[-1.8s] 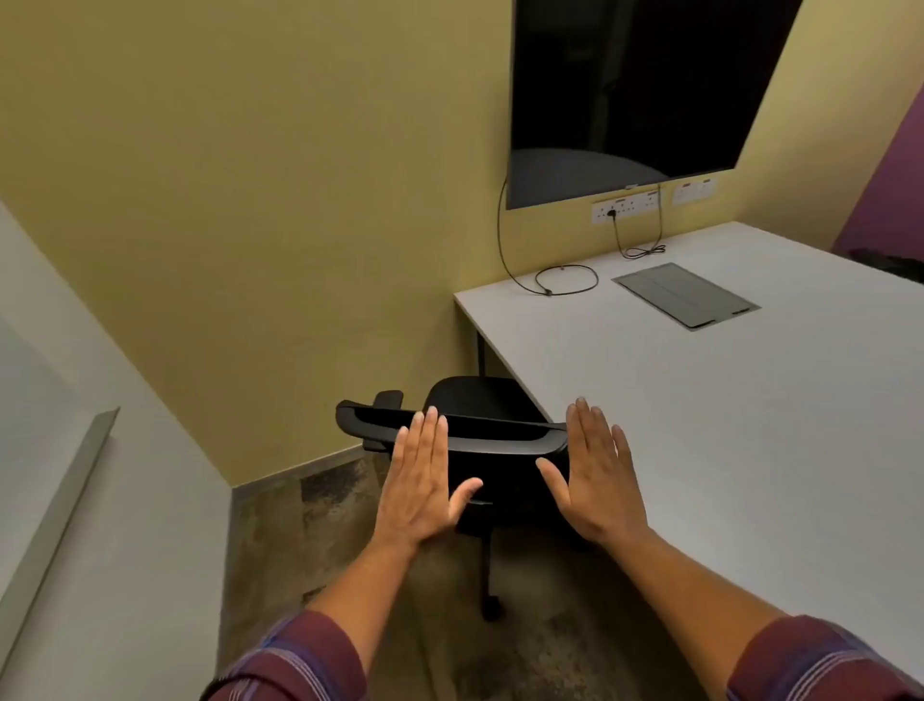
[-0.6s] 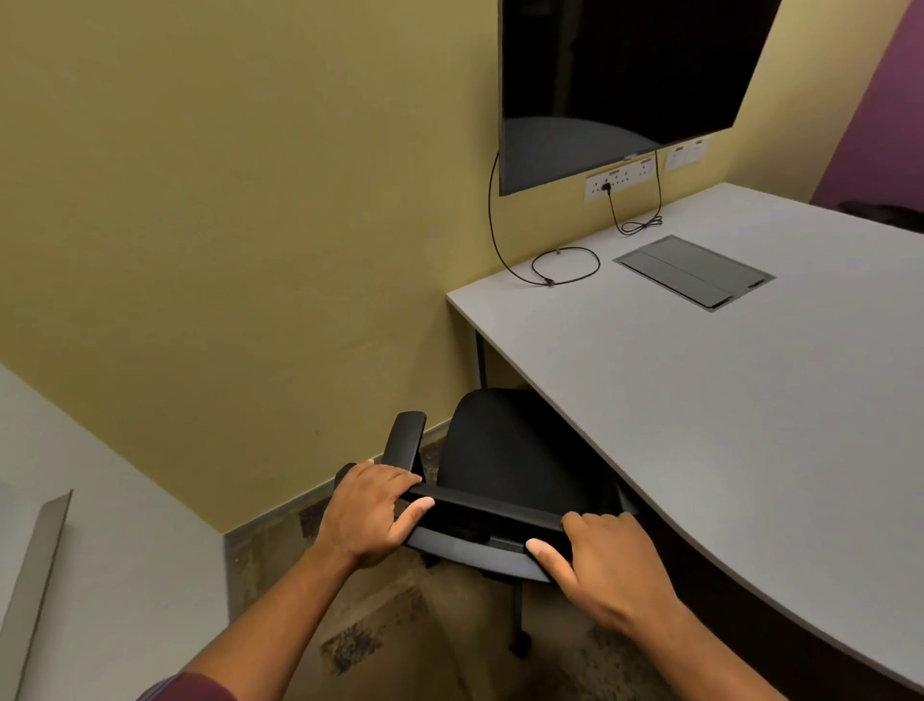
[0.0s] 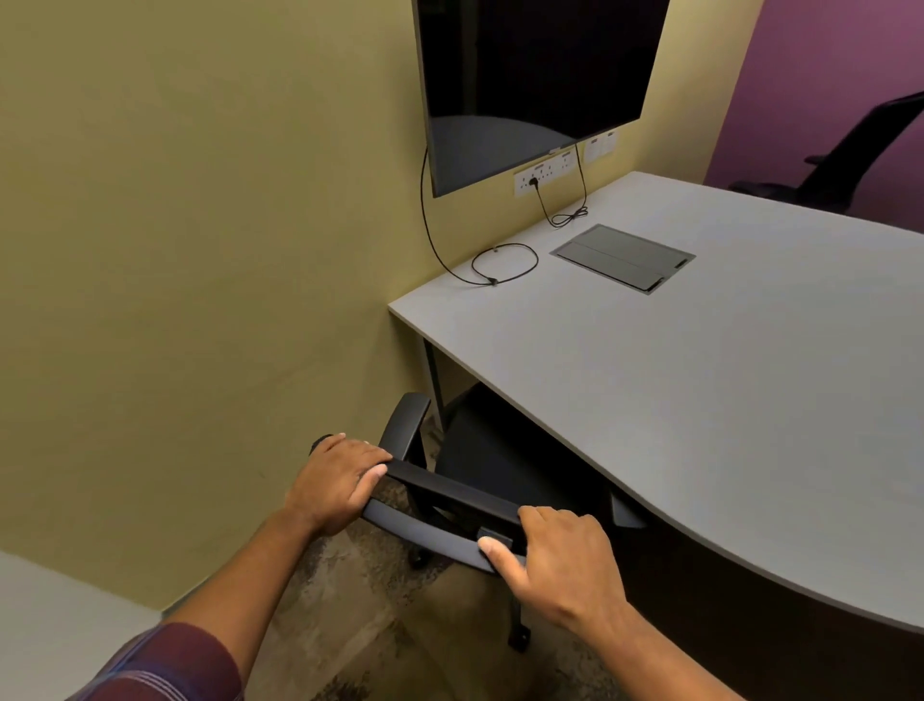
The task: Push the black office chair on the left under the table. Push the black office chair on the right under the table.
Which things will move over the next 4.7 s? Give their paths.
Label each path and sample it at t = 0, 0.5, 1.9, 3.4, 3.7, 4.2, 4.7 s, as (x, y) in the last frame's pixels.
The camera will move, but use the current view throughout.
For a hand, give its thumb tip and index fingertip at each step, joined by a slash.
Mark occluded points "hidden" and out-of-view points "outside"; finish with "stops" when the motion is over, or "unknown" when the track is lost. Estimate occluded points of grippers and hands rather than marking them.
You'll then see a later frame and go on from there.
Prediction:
black office chair: (476, 506) (481, 435) (440, 353) hidden hidden hidden hidden
left hand: (381, 462)/(385, 458) (393, 384)/(396, 374) (417, 311)/(411, 307) (745, 477)/(744, 436) (901, 612)/(898, 550) outside unknown
right hand: (481, 534)/(530, 551) (470, 458)/(509, 463) (439, 353)/(473, 374) (868, 590)/outside outside unknown

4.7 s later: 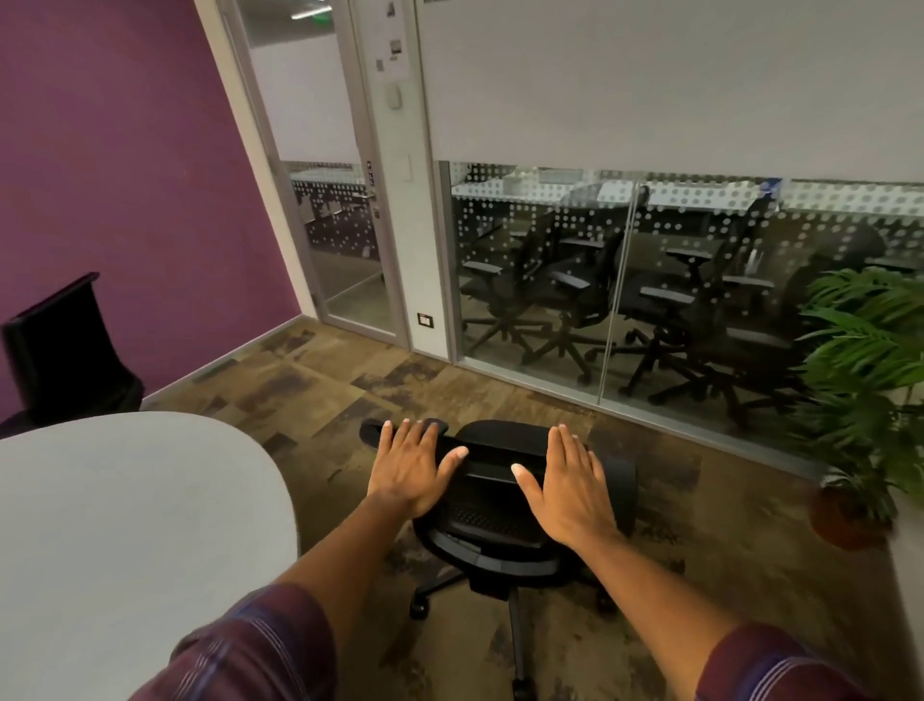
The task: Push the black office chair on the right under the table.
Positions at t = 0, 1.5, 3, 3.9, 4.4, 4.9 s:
black office chair: (502, 520) (482, 462) (397, 620) outside outside outside
left hand: (457, 443)/(431, 428) (455, 412)/(419, 445) (385, 650)/outside outside outside outside
right hand: (518, 462)/(557, 429) (531, 397)/(537, 394) (445, 512)/(430, 500) (359, 595)/(344, 582) (278, 636)/(272, 618) (258, 644)/(253, 625)

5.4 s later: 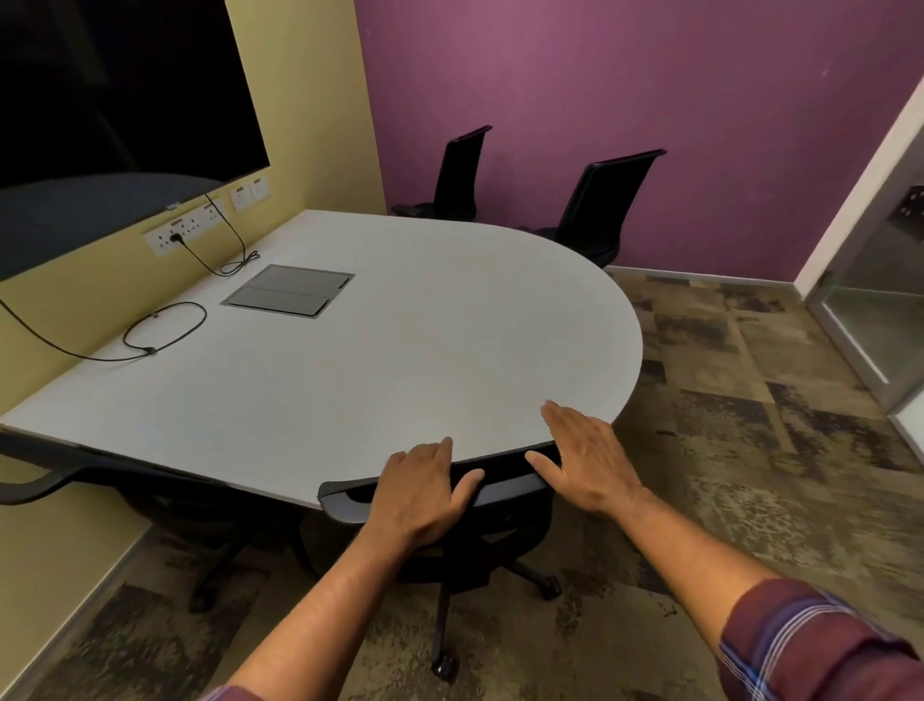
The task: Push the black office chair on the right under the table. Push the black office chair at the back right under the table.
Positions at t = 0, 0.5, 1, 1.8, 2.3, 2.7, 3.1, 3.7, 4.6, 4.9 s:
black office chair: (469, 528) (523, 311) stops
left hand: (483, 465)/(450, 444) (623, 422)/(577, 372) (784, 401)/(740, 347) (774, 286)/(747, 261) (761, 231)/(733, 214) (733, 186)/(702, 176) (676, 153)/(648, 144) (630, 148)/(601, 167) (626, 144)/(606, 167) (618, 147)/(605, 166)
right hand: (532, 448)/(549, 402) (686, 425)/(724, 381) (844, 428)/(894, 394) (831, 302)/(860, 293) (800, 241)/(822, 227) (773, 193)/(786, 182) (711, 155)/(719, 142) (646, 150)/(643, 146) (627, 149)/(623, 156) (618, 145)/(609, 151)

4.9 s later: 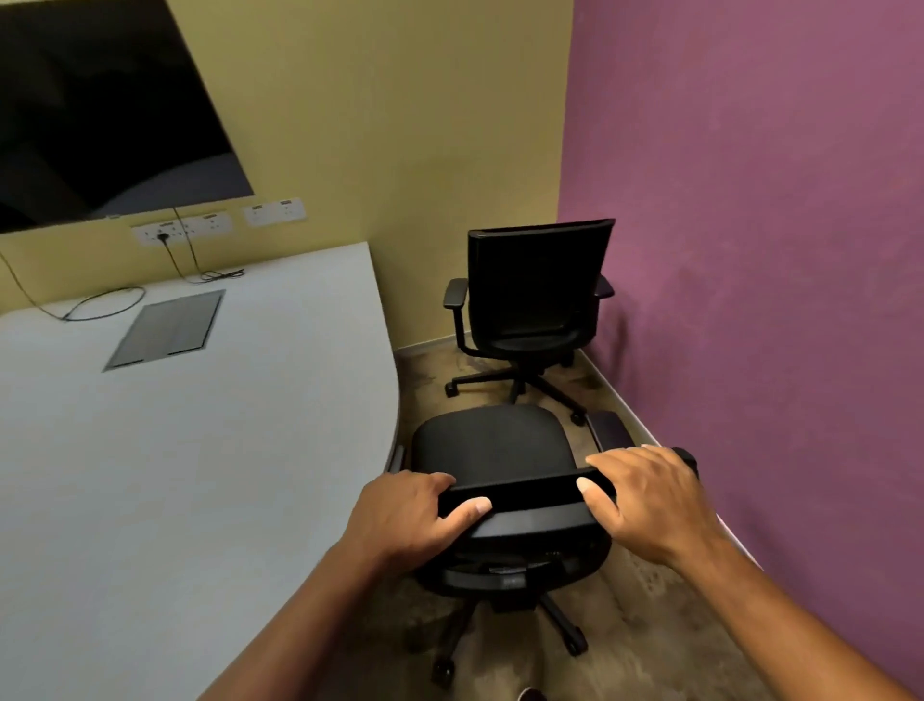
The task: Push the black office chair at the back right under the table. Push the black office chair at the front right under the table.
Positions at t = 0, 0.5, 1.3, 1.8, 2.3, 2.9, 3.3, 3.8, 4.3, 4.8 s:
black office chair: (508, 520) (518, 466) (560, 411) (545, 392) (499, 385) (474, 372) (469, 350) (474, 341) (495, 318) (504, 202)
left hand: (487, 496)/(446, 503) (542, 442)/(492, 448) (632, 371)/(575, 413) (589, 356)/(540, 404) (502, 356)/(472, 405) (452, 353)/(436, 406) (434, 352)/(437, 398) (418, 366)/(413, 410) (438, 340)/(383, 373) (466, 259)/(418, 270)
right hand: (588, 480)/(596, 466) (606, 403)/(599, 392) (624, 329)/(606, 328) (576, 321)/(559, 322) (495, 318)/(479, 324) (443, 314)/(432, 320) (427, 311)/(420, 320) (425, 317)/(418, 328) (443, 294)/(412, 288) (495, 238)/(483, 220)

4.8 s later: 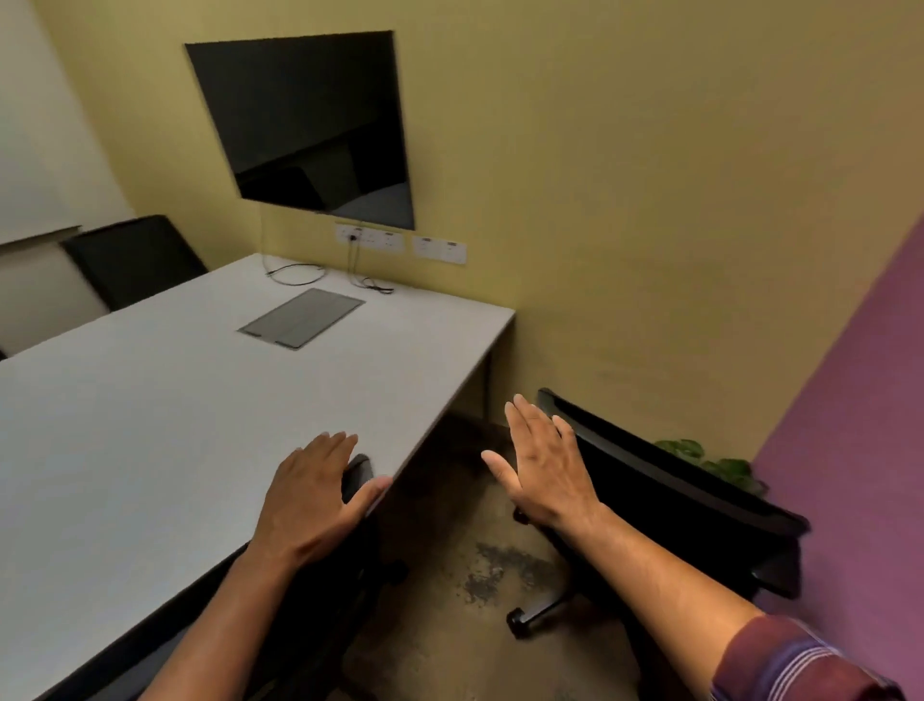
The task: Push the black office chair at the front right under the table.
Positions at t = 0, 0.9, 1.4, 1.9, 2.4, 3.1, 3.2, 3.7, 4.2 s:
black office chair: (657, 528) (671, 486) (653, 462) (627, 443) (578, 418) (525, 373) (521, 367) (513, 342) (507, 331)
left hand: (384, 475)/(352, 437) (625, 419)/(582, 423) (602, 417)/(562, 426) (580, 408)/(544, 424) (550, 397)/(518, 424) (528, 366)/(495, 401) (527, 363)/(492, 397) (513, 338)/(486, 376) (498, 325)/(475, 359)
right hand: (489, 451)/(514, 405) (679, 472)/(702, 478) (669, 465)/(691, 463) (651, 441)/(663, 431) (618, 398)/(619, 391) (562, 344)/(555, 343) (554, 339)/(548, 339) (525, 314)/(517, 315) (509, 305)/(500, 309)

